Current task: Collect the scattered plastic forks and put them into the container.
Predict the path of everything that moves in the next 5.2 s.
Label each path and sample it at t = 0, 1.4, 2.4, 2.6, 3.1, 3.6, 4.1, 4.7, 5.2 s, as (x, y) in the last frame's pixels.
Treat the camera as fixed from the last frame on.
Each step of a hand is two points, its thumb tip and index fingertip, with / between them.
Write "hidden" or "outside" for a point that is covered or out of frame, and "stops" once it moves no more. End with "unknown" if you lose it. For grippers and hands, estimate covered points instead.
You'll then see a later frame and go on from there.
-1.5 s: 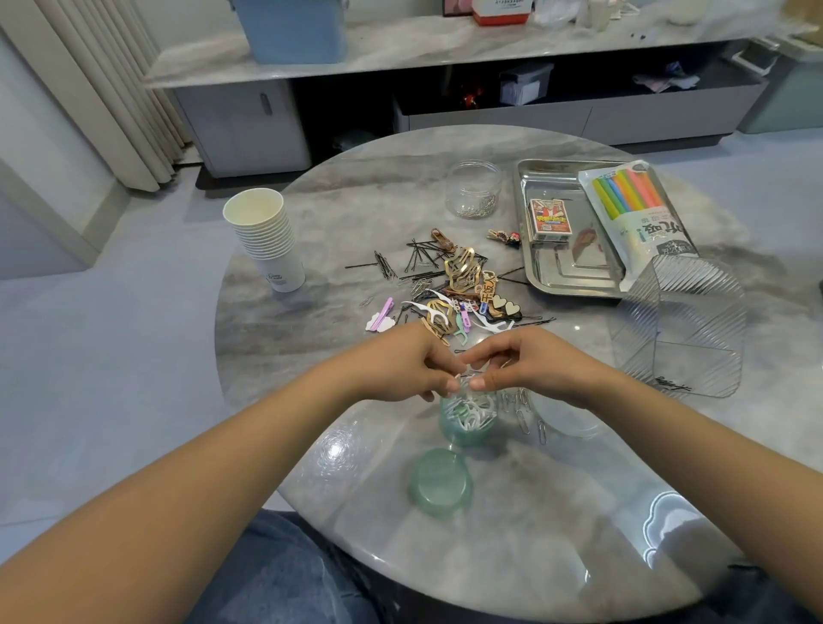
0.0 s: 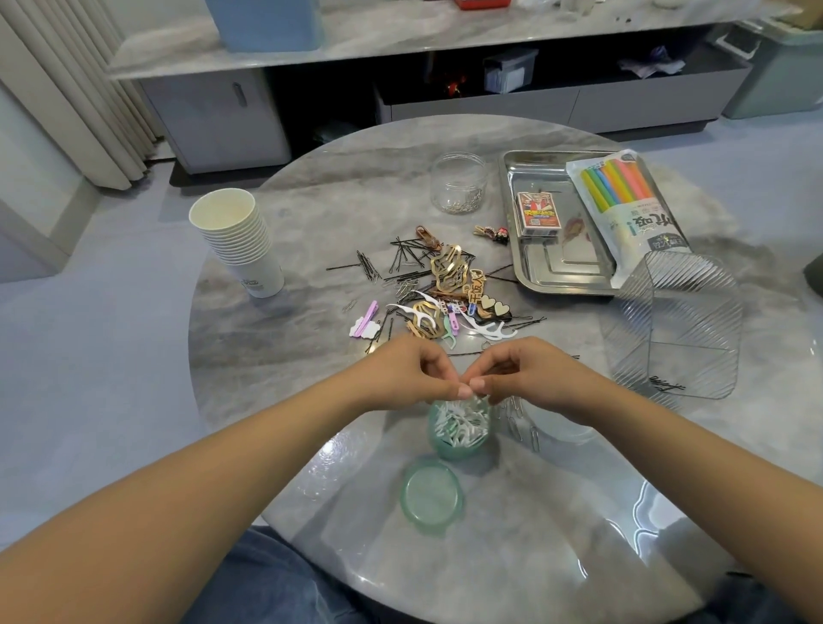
bunch of white plastic floss picks: (486, 328) (471, 325) (458, 332) (455, 332) (469, 321) (472, 323) (484, 345) (481, 345) (485, 333)
left hand: (474, 393)/(457, 387) (458, 331)/(467, 317) (442, 312)/(447, 311) (434, 312)/(442, 309) (453, 297)/(471, 278) (462, 299)/(481, 296) (481, 318)/(493, 317) (482, 317)/(497, 318) (477, 309)/(497, 307)
right hand: (468, 390)/(463, 384) (484, 334)/(487, 340) (473, 335)/(459, 322) (469, 341)/(467, 333) (495, 322)/(494, 328) (504, 324)/(497, 324) (502, 330)/(495, 333) (513, 330)/(490, 337) (508, 324)/(500, 330)

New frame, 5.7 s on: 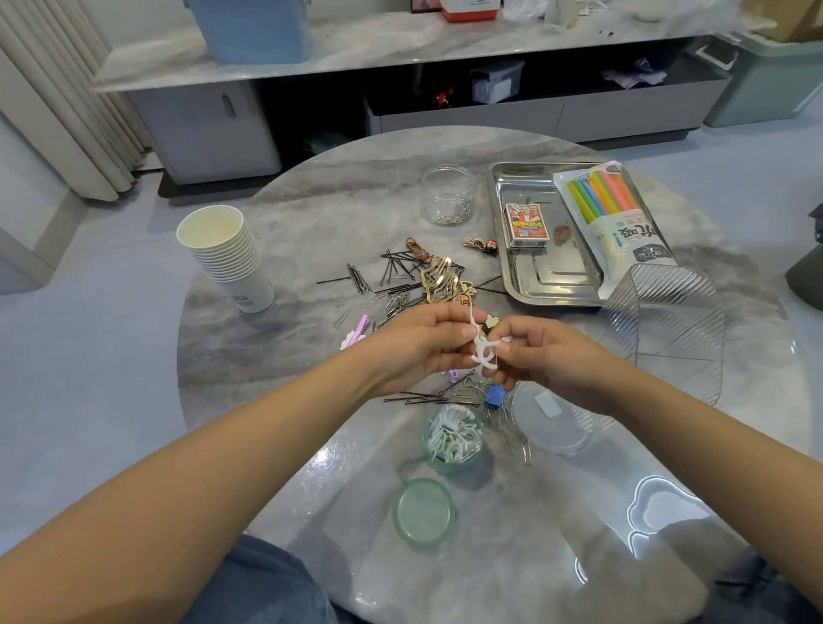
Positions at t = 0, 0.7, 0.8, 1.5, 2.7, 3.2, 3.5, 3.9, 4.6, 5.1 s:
bunch of white plastic floss picks: (482, 346) (489, 337) (488, 340) (486, 345) (480, 337) (489, 322) (489, 329) (474, 367) (433, 428) (449, 410)
left hand: (473, 334)/(487, 320) (465, 339)/(479, 327) (465, 339)/(480, 325) (454, 342)/(471, 339) (474, 353)/(475, 343) (479, 346)/(481, 335) (484, 342)/(482, 335) (483, 362)/(471, 366) (424, 432)/(434, 413) (428, 428)/(431, 408)
right hand: (489, 347)/(487, 354) (499, 341)/(508, 350) (499, 340)/(508, 352) (500, 340)/(501, 353) (493, 330)/(489, 354) (484, 335)/(476, 361) (480, 350)/(482, 381) (476, 353)/(470, 345) (448, 423)/(433, 429) (479, 388)/(462, 394)

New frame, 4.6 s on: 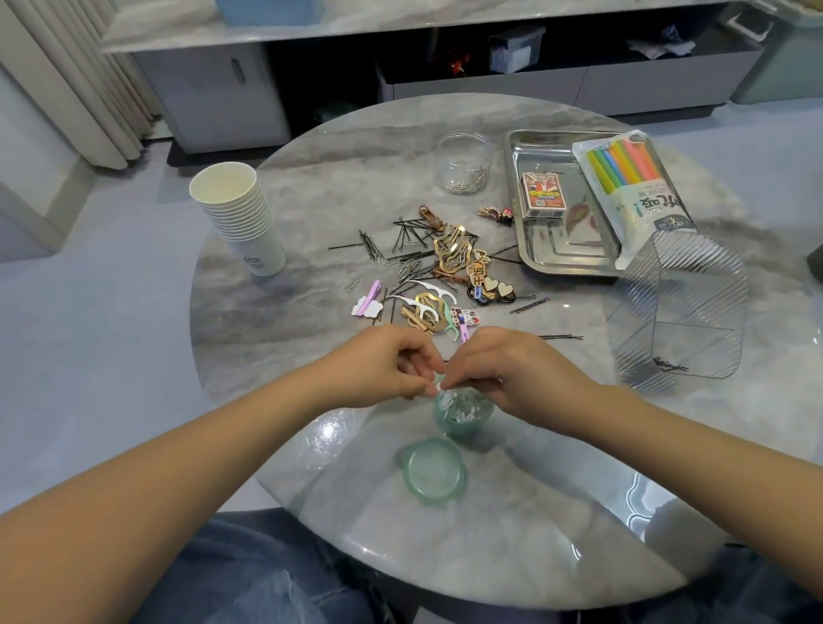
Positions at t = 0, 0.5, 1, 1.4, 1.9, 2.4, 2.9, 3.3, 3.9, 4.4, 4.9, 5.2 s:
bunch of white plastic floss picks: (445, 387) (461, 371) (460, 378) (463, 373) (469, 373) (471, 380) (473, 387) (473, 373) hidden hidden hidden hidden
pink cartoon hair clip: (464, 323) (464, 323) (464, 323) (464, 323) (464, 323) (464, 323) (464, 323) (464, 323) (462, 322) (478, 330) (492, 338) (500, 342)
left hand: (436, 392)/(446, 373) (439, 389)/(443, 370) (444, 383)/(455, 366) (444, 380)/(453, 361) (463, 376)/(460, 365) (465, 370)/(461, 371) (465, 388)/(473, 381) (464, 365)/(466, 367) (417, 321)/(432, 295) (419, 321)/(420, 315) (425, 289)/(414, 287) (420, 287)/(424, 294)
right hand: (461, 382)/(444, 389) (493, 348)/(476, 354) (480, 363)/(461, 371) (492, 363)/(447, 347) (480, 358)/(456, 347) (475, 367)/(463, 361) (474, 370)/(458, 362) (475, 347)/(461, 348) (468, 313)/(462, 313) (463, 319)/(457, 313) (465, 321)/(473, 315) (474, 295)/(473, 300)

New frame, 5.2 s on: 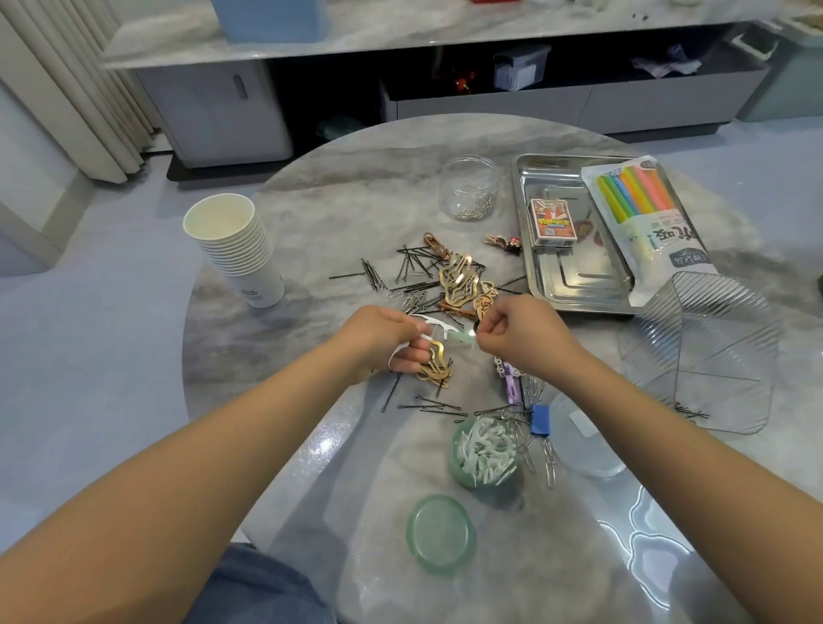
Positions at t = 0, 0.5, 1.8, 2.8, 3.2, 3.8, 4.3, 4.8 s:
bunch of white and green floss picks: (440, 332) (435, 327) (498, 371) (489, 410) (493, 420) (502, 411) (495, 425) (498, 429)
left hand: (425, 327)/(430, 333) (424, 335)/(436, 331) (493, 367)/(507, 359) (456, 422)/(467, 415) (460, 423)/(471, 425) (460, 416)/(469, 426) (467, 417)/(480, 419) (483, 416)/(483, 416)
right hand: (483, 336)/(482, 341) (444, 310)/(440, 308) (509, 362)/(516, 349) (491, 396)/(493, 396) (497, 407)/(492, 408) (507, 394)/(499, 393) (494, 405)/(478, 390) (507, 407)/(480, 372)

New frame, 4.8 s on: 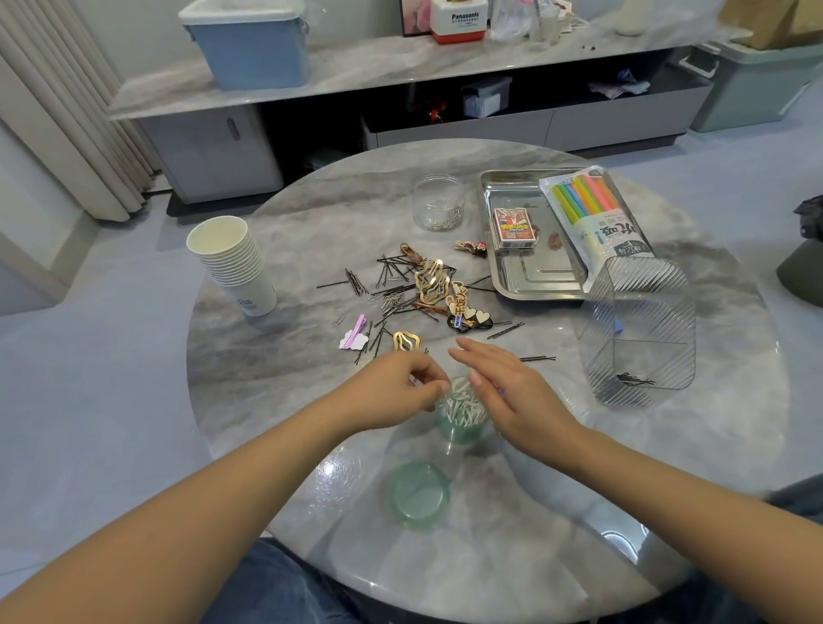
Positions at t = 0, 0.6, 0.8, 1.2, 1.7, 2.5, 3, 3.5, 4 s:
green translucent container: (462, 414) (462, 414) (462, 414) (460, 415) (430, 392) (370, 410) (395, 407) (410, 428) (411, 430)
green round lid: (419, 493) (419, 493) (419, 493) (419, 493) (419, 493) (434, 469) (439, 402) (437, 411) (427, 418)
left hand: (449, 386)/(450, 387) (458, 392)/(446, 383) (456, 394)/(458, 377) (457, 382)/(461, 374) (444, 421)/(438, 344) (382, 433)/(369, 353) (424, 436)/(415, 379) (429, 458)/(429, 381) (437, 454)/(437, 390)
right hand: (466, 374)/(445, 350) (476, 378)/(450, 346) (467, 387)/(453, 370) (476, 395)/(456, 364) (470, 402)/(462, 374) (430, 499)/(417, 429) (440, 421)/(447, 369) (439, 433)/(437, 373) (444, 443)/(421, 375)

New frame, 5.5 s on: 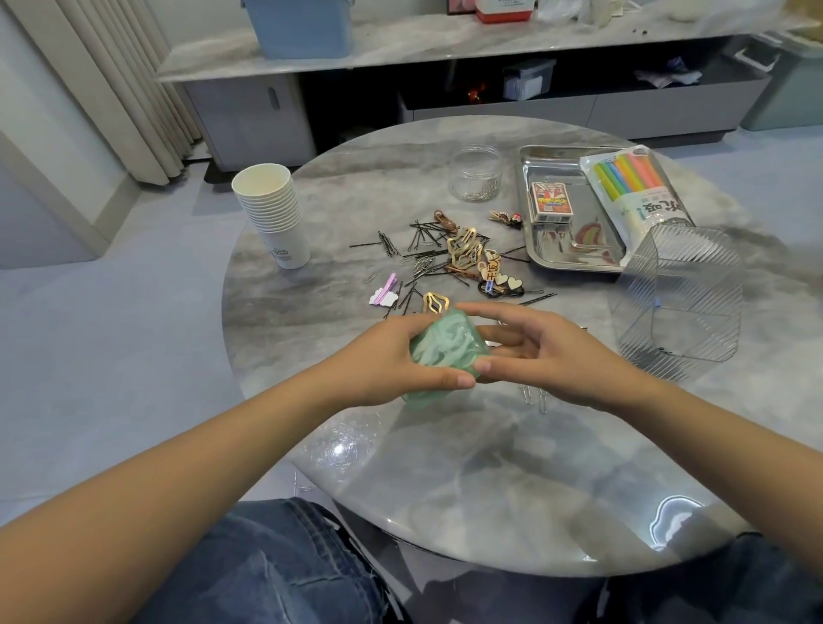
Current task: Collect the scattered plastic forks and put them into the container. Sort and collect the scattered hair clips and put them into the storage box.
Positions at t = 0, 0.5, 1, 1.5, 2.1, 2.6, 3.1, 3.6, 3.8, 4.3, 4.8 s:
green translucent container: (437, 358) (439, 358) (465, 334) (524, 225) (558, 160) (553, 149) (547, 158) stops
green round lid: (453, 340) (461, 333) (472, 307) (530, 194) (563, 140) (557, 131) stops
clear round plastic tub: (476, 174) (476, 174) (476, 174) (476, 174) (476, 174) (476, 174) (470, 172) (477, 166) (481, 198) (414, 287) (325, 299)
left hand: (474, 379)/(470, 342) (466, 319)/(476, 331) (470, 300)/(481, 312) (522, 184)/(529, 204) (557, 138)/(551, 151) (558, 158)/(553, 149) (526, 149)/(526, 137) (469, 175)/(484, 174) (478, 202)/(488, 199) (403, 307)/(414, 310) (316, 317)/(324, 315)
right hand: (474, 367)/(453, 308) (470, 361)/(457, 280) (489, 312)/(465, 317) (539, 191)/(525, 204) (570, 139)/(565, 144) (555, 157)/(551, 153) (572, 152)/(566, 155) (536, 151)/(534, 152) (514, 168)/(520, 175) (448, 279)/(447, 275) (354, 300)/(354, 291)

